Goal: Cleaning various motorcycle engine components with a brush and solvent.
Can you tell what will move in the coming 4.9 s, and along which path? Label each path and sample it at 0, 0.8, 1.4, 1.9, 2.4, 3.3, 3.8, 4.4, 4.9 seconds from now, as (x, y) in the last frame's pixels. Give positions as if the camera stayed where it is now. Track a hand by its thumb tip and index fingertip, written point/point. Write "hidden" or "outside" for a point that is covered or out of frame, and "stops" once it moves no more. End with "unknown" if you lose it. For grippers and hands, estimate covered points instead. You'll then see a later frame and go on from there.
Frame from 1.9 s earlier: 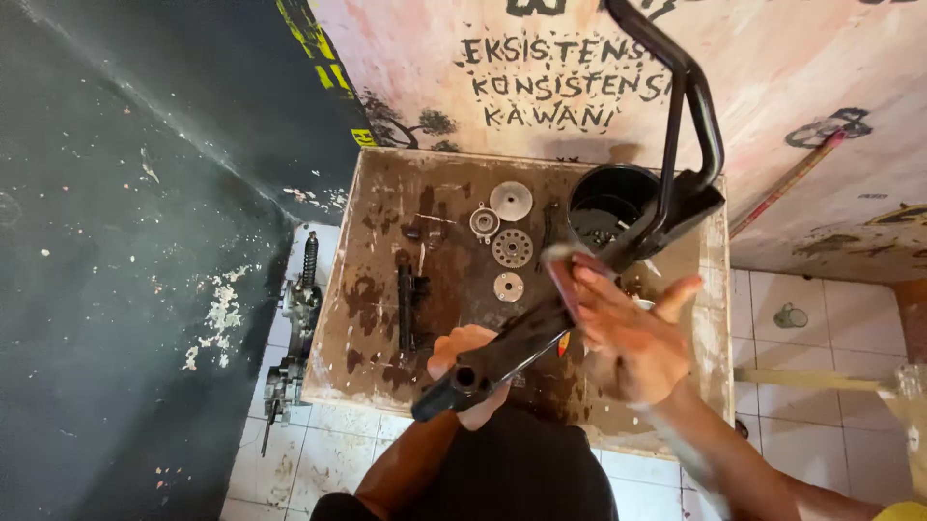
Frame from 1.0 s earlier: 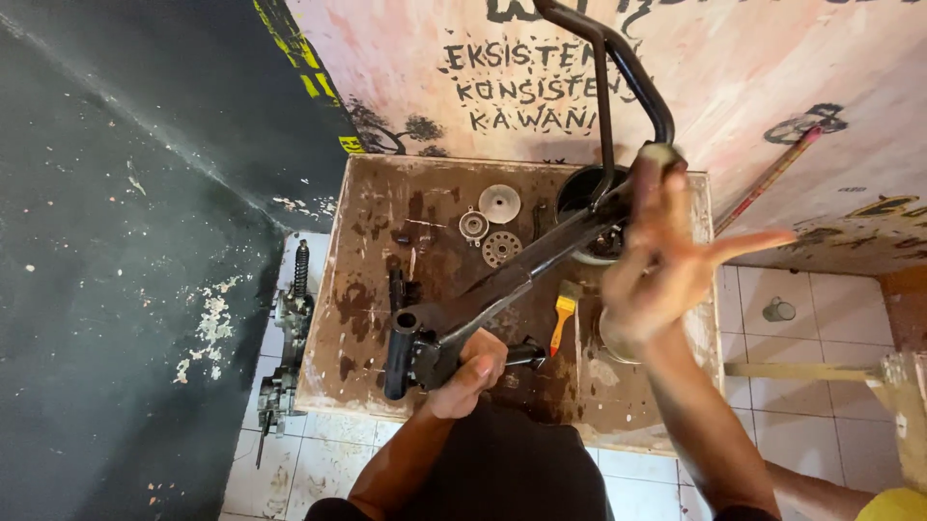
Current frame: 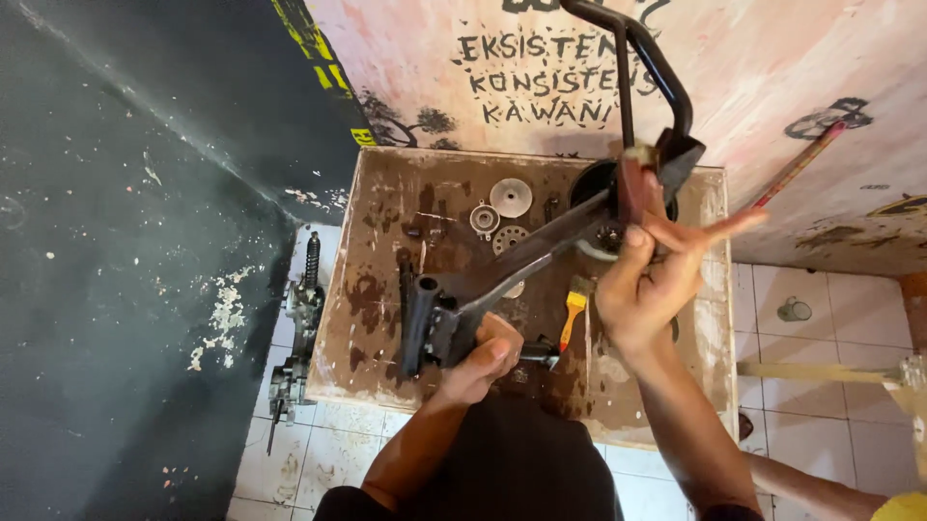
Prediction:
black metal motorcycle stand: (550, 240) (594, 227) (572, 233) (556, 248) (564, 232) (588, 248) (585, 247) (588, 246) (579, 248)
reddish-brown scrub brush: (636, 185) (510, 269) (503, 276) (527, 235) (476, 297) (534, 276) (495, 311) (496, 319) (511, 282)
left hand: (498, 348)/(483, 369) (519, 324)/(517, 337) (547, 321)/(540, 316) (548, 314)/(541, 302) (533, 318)/(527, 309) (542, 333)/(544, 289) (539, 335)/(541, 302) (554, 336)/(554, 305) (545, 338)/(548, 313)
right hand: (642, 238)/(654, 222) (530, 290)/(533, 293) (544, 313)/(541, 312) (539, 281)/(541, 286) (510, 308)/(509, 306) (569, 292)/(565, 298) (536, 319)/(510, 327) (539, 325)/(528, 332) (527, 328)/(549, 311)

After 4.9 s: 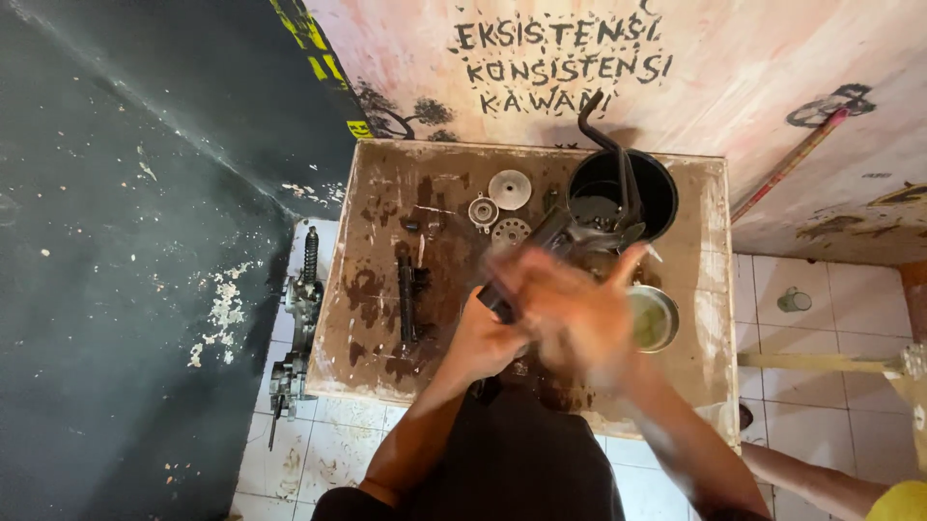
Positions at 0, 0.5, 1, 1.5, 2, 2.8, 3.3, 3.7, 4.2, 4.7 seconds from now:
black metal motorcycle stand: (572, 236) (559, 233) (562, 261) (549, 257) (546, 242) (532, 236) (535, 240) (534, 247) (538, 251) (542, 248)
reddish-brown scrub brush: (504, 272) (517, 234) (504, 279) (477, 306) (523, 264) (560, 212) (569, 231) (598, 214) (606, 206) (562, 273)
left hand: (539, 328)/(542, 303) (528, 327)/(525, 313) (524, 330)/(521, 318) (519, 320)/(517, 300) (504, 331)/(507, 321) (504, 318)/(499, 319) (508, 340)/(492, 348) (507, 370)/(490, 367) (521, 379)/(491, 380) (499, 387)/(487, 358)
right hand: (521, 319)/(543, 301) (543, 272)/(542, 285) (529, 295)/(525, 308) (512, 306)/(502, 316) (537, 278)/(536, 287) (566, 246)/(565, 245) (576, 258)/(582, 253) (588, 249)/(658, 248) (596, 248)/(642, 229) (590, 258)/(569, 235)

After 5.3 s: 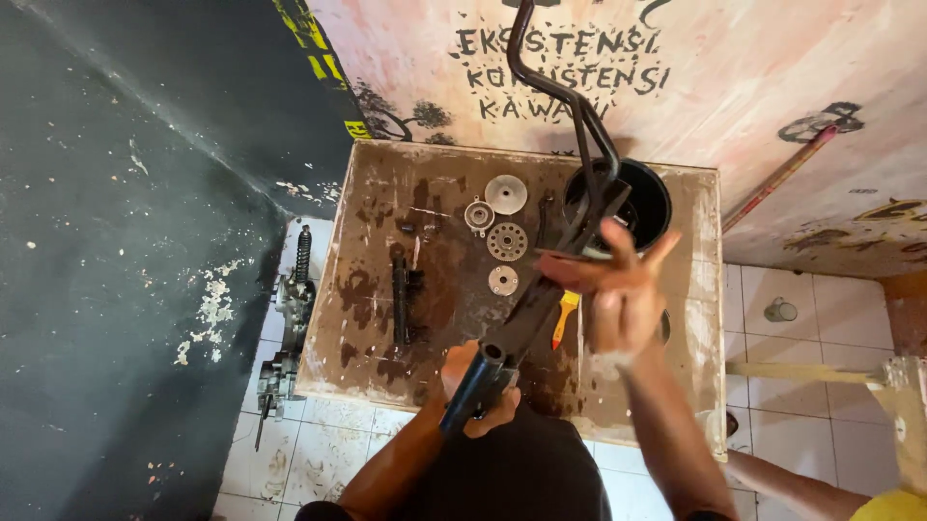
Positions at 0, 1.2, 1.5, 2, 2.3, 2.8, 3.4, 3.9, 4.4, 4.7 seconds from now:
black metal motorcycle stand: (559, 263) (564, 243) (565, 240) (529, 264) (526, 258) (542, 274) (608, 272) (570, 284) (563, 298) (535, 311)
reddish-brown scrub brush: (568, 268) (555, 265) (546, 303) (557, 235) (535, 297) (579, 190) (554, 187) (538, 184) (539, 194) (548, 192)
left hand: (514, 390)/(499, 390) (528, 352)/(525, 343) (538, 330)/(538, 318) (555, 313)/(547, 310) (545, 318)/(538, 325) (566, 310)/(547, 314) (534, 267)/(514, 228) (518, 284)/(516, 251) (525, 278)/(525, 244) (528, 278)/(533, 245)
right hand: (605, 273)/(581, 274) (597, 277)/(583, 279) (566, 296)/(563, 304) (579, 268)/(572, 254) (544, 281)/(543, 287) (617, 201)/(597, 200) (579, 212)/(553, 226) (574, 211)/(539, 228) (544, 234)/(544, 246) (588, 205)/(583, 217)

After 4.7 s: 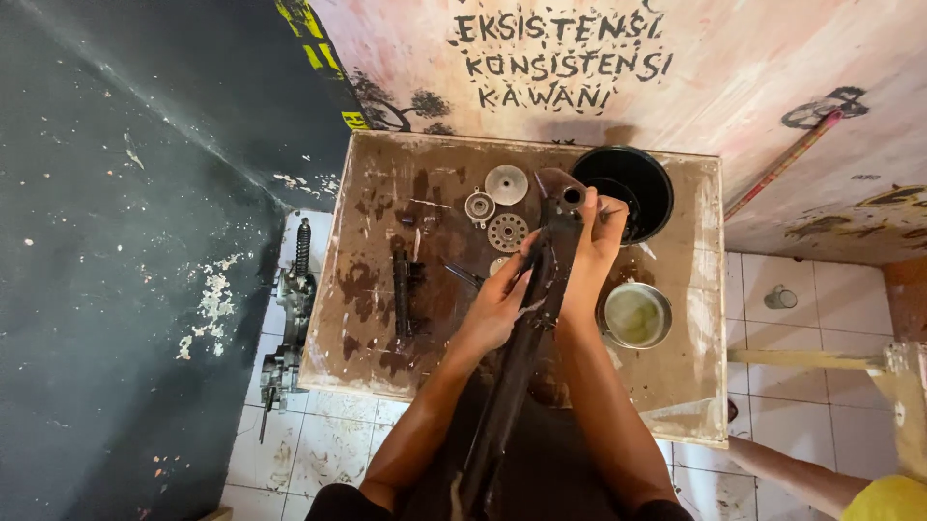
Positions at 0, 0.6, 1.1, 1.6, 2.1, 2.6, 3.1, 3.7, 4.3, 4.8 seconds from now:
black metal motorcycle stand: (539, 304) (538, 305) (543, 310) (536, 304) (532, 304) (554, 282) (538, 277) (531, 277) (539, 285) (545, 285)
reddish-brown scrub brush: (553, 184) (547, 332) (559, 240) (550, 289) (520, 325) (538, 307) (540, 360) (517, 341) (496, 381) (512, 347)
left hand: (532, 270)/(537, 237) (531, 265)/(529, 258) (532, 266)/(532, 263) (532, 254)/(537, 255) (532, 259)/(532, 255) (532, 241)/(531, 243) (527, 231)/(529, 231) (528, 231)/(530, 226) (524, 233)/(514, 224) (533, 233)/(522, 221)
right hand: (594, 196)/(589, 209) (598, 365)/(596, 355) (595, 259)/(574, 233) (572, 292)/(537, 288) (556, 318)/(546, 329) (554, 317)/(524, 321) (558, 397)/(548, 384) (552, 345)/(532, 336) (546, 369)/(524, 362) (549, 355)/(538, 347)

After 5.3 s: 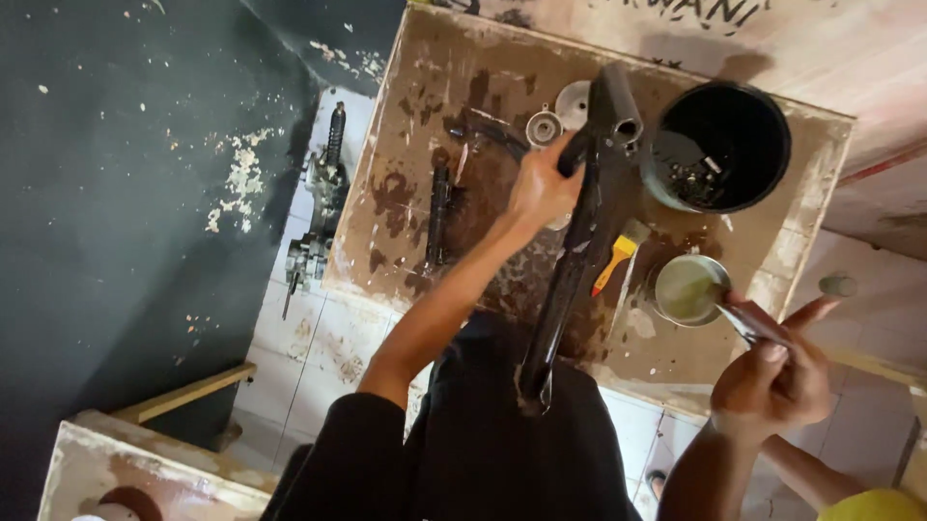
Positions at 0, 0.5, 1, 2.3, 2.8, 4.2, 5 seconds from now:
black metal motorcycle stand: (582, 224) (517, 124) (497, 94) (489, 117) (481, 134) stops
reddish-brown scrub brush: (749, 324) (672, 327) (656, 372) (645, 359) (642, 357) (650, 321) (571, 310)
left hand: (587, 158)/(581, 128) (531, 104)/(530, 124) (481, 92)/(466, 94) (459, 134)/(447, 128) (466, 177)/(457, 174) (422, 193)/(422, 196) (560, 281)/(588, 267)
right hand: (774, 345)/(773, 326) (688, 338)/(678, 321) (673, 385)/(675, 371) (663, 367)/(655, 357) (657, 363)/(642, 347) (660, 327)/(660, 305) (625, 344)/(583, 294)

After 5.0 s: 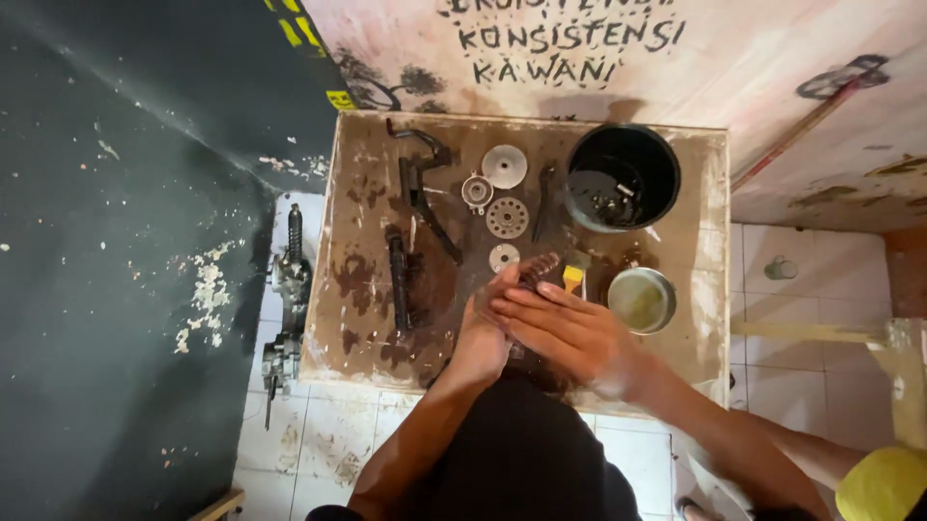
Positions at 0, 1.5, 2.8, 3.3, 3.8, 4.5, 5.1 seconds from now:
reddish-brown scrub brush: (514, 301) (546, 281) (546, 274) (539, 290) (547, 293) (581, 244) (559, 255)
metal coil spring: (533, 271) (539, 310) (527, 303) hidden hidden (543, 291) (556, 304)
left hand: (504, 285)/(525, 270) (531, 294)/(557, 286) (547, 303)/(549, 255) (528, 300)/(550, 274) (533, 286)/(549, 306) (554, 316)/(565, 276) (554, 299)/(563, 260)
right hand: (565, 318)/(518, 284) (594, 301)/(547, 284) (577, 294)/(548, 266) (568, 298)/(551, 274) (586, 311)/(568, 283) (597, 303)/(564, 286) (563, 298)/(562, 277)

